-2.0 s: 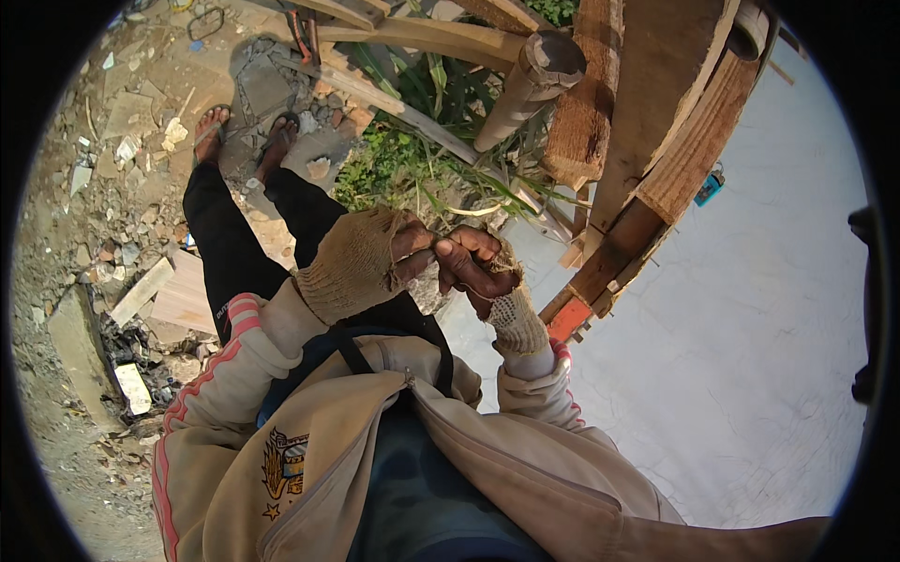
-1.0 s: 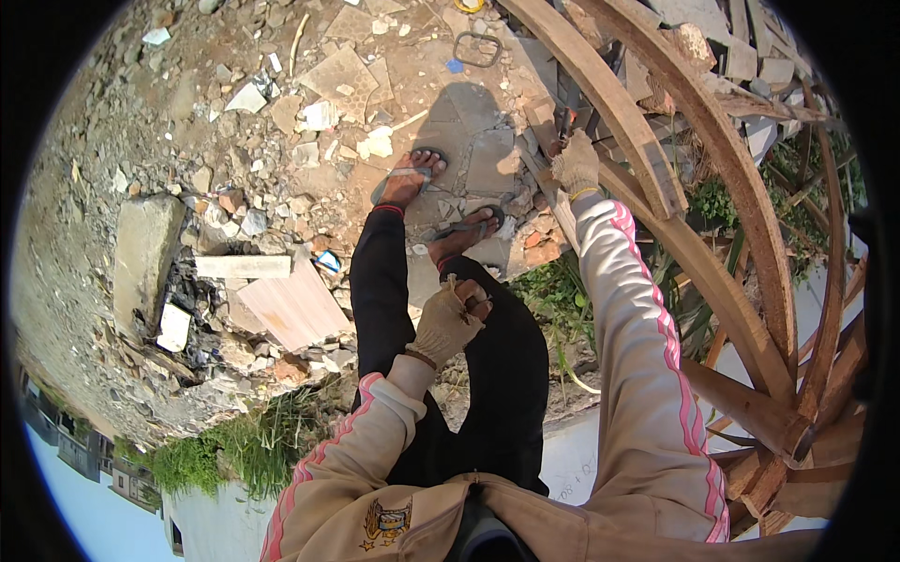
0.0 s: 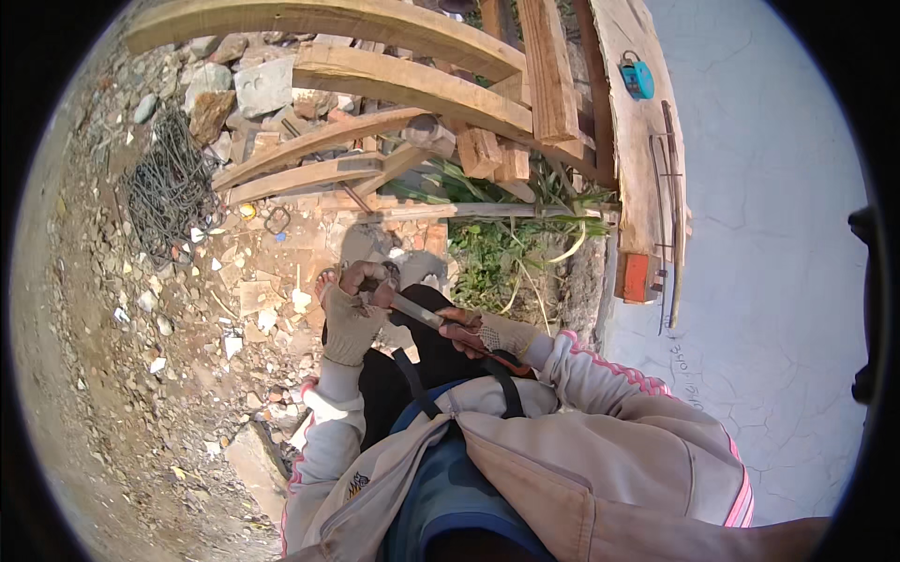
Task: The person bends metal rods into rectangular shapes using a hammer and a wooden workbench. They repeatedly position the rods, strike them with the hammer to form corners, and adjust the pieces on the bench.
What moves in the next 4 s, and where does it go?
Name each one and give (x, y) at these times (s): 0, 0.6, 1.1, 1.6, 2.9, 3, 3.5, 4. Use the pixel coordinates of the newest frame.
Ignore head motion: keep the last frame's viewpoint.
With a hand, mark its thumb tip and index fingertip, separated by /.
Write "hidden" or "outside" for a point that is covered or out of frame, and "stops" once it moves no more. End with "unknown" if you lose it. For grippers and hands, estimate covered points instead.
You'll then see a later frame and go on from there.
claw hammer with orange and black handle: (418, 312) (552, 334) (643, 324) (705, 256) (671, 240) (665, 240) (734, 269) (762, 294)
left hand: (379, 292)/(374, 287) (644, 161)/(638, 148) (609, 145)/(608, 136) (615, 159)/(608, 143) (623, 135)/(582, 126) (602, 138)/(566, 123) (591, 137)/(566, 127) (606, 139)/(574, 117)
right hand: (434, 328)/(430, 324) (544, 369)/(537, 362) (603, 363)/(596, 347) (650, 284)/(671, 267) (626, 276)/(638, 258) (622, 275)/(634, 253) (676, 286)/(689, 275) (715, 298)/(711, 282)

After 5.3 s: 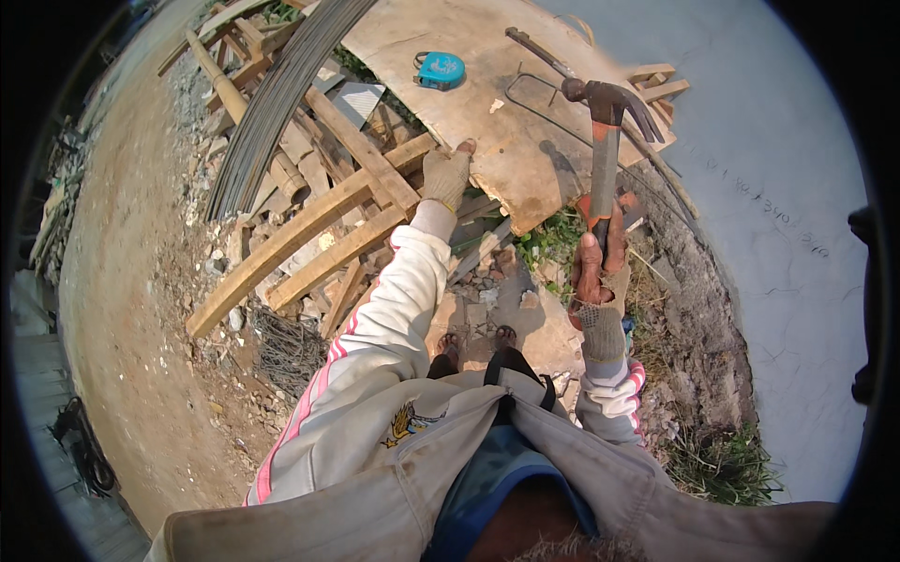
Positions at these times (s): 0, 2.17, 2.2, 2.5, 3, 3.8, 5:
claw hammer with orange and black handle: (603, 171) (558, 291) (559, 294) (505, 294) (449, 348) (405, 308) hidden
left hand: (472, 142)/(468, 151) (487, 247)/(488, 245) (485, 257)/(487, 253) (531, 322)/(525, 310) (458, 342)/(465, 349) (462, 437)/(463, 437) (415, 366)/(418, 362)
right hand: (587, 235)/(602, 210) (576, 329)/(576, 309) (578, 334)/(577, 314) (545, 326)/(536, 306) (481, 345)/(488, 345) (416, 306)/(426, 307) (528, 302)/(524, 297)

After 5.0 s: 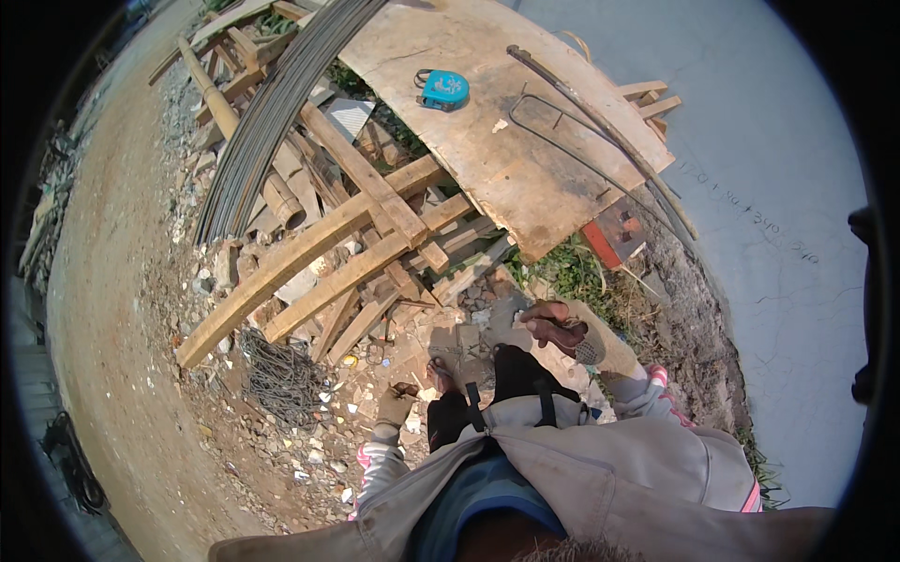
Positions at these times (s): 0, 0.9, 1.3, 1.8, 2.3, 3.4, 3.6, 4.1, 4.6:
thin metal rod bent into a rectangle: (577, 149) (582, 156) (578, 164) (561, 161) (611, 167) (566, 208) (566, 214) (561, 212) (560, 193)
long rusty rebar bending bar: (610, 131) (620, 128) (683, 124) (599, 166) (668, 158) (670, 226) (669, 233) (664, 245) (655, 232)
left hand: (413, 392)/(415, 388) (521, 136)/(490, 128) (505, 127)/(481, 122) (487, 100)/(470, 98) (550, 53)/(548, 48) (491, 108)/(485, 98) (493, 116)/(492, 108) (503, 117)/(496, 100) (490, 94)/(486, 87)
right hand: (533, 330)/(528, 324) (658, 178)/(664, 167) (680, 180)/(683, 176) (648, 251)/(644, 246) (674, 267)/(660, 262) (639, 293)/(635, 295) (639, 291)/(635, 294) (631, 290)/(632, 292) (622, 274)/(624, 274)

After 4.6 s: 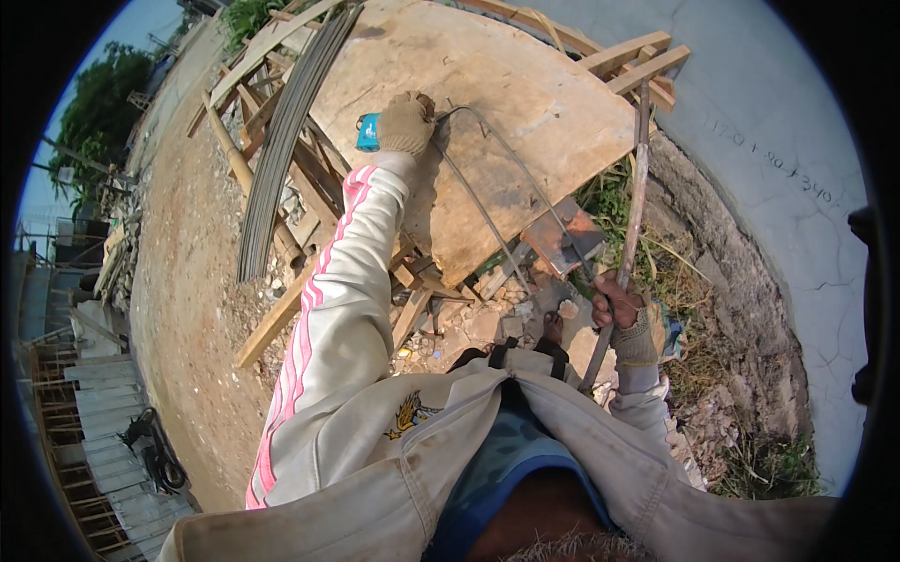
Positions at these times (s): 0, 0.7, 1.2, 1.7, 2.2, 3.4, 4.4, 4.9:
thin metal rod bent into a rectangle: (513, 200) (532, 208) (548, 211) (528, 205) (517, 207) hidden hidden hidden
long rusty rebar bending bar: (634, 225) (642, 228) (710, 291) (661, 290) (651, 298) (666, 269) (656, 318) (625, 351)
left hand: (431, 114)/(427, 108) (494, 132)/(465, 111) (501, 130)/(473, 107) (503, 129)/(459, 111) (503, 124)/(463, 101) unknown
right hand: (596, 278)/(602, 277) (616, 268)/(612, 274) (669, 386)/(675, 398) (675, 392)/(679, 394) (672, 393)/(677, 390) (731, 301)/(752, 299) (710, 407)/(715, 409) (627, 463)/(640, 474)

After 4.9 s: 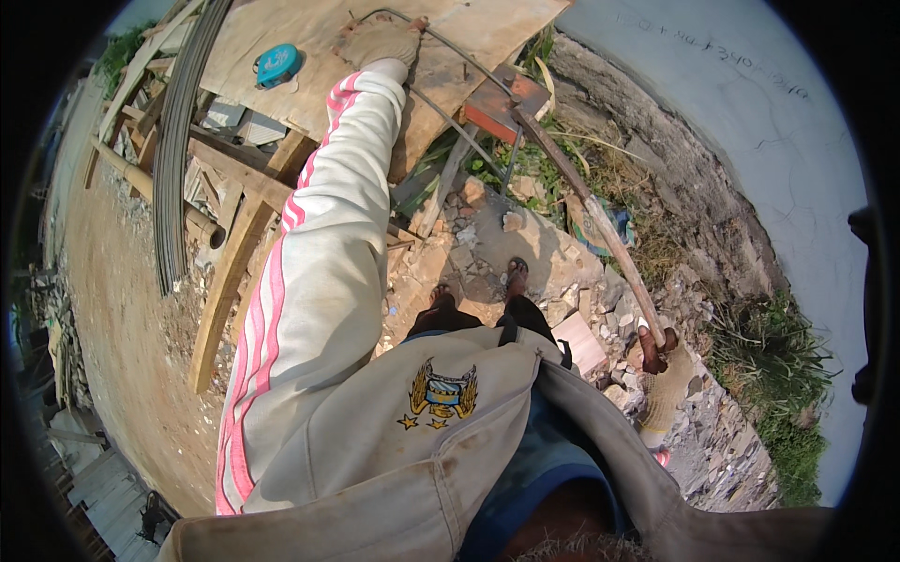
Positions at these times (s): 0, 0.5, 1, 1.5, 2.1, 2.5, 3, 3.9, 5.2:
thin metal rod bent into a rectangle: hidden hidden (466, 73) (460, 76) (461, 73) (464, 73) (462, 73) (418, 77) (455, 28)
long rusty rebar bending bar: (600, 221) (613, 229) (600, 236) (587, 247) (562, 265) (543, 269) (546, 271) (542, 111) (641, 116)
right hand: (648, 333)/(664, 342) (651, 345)/(650, 372) (633, 364)/(637, 385) (613, 373)/(621, 386) (564, 396)/(566, 410) (522, 400)/(519, 420) (522, 395)/(520, 422) (530, 209)/(531, 214) (585, 134)/(586, 143)

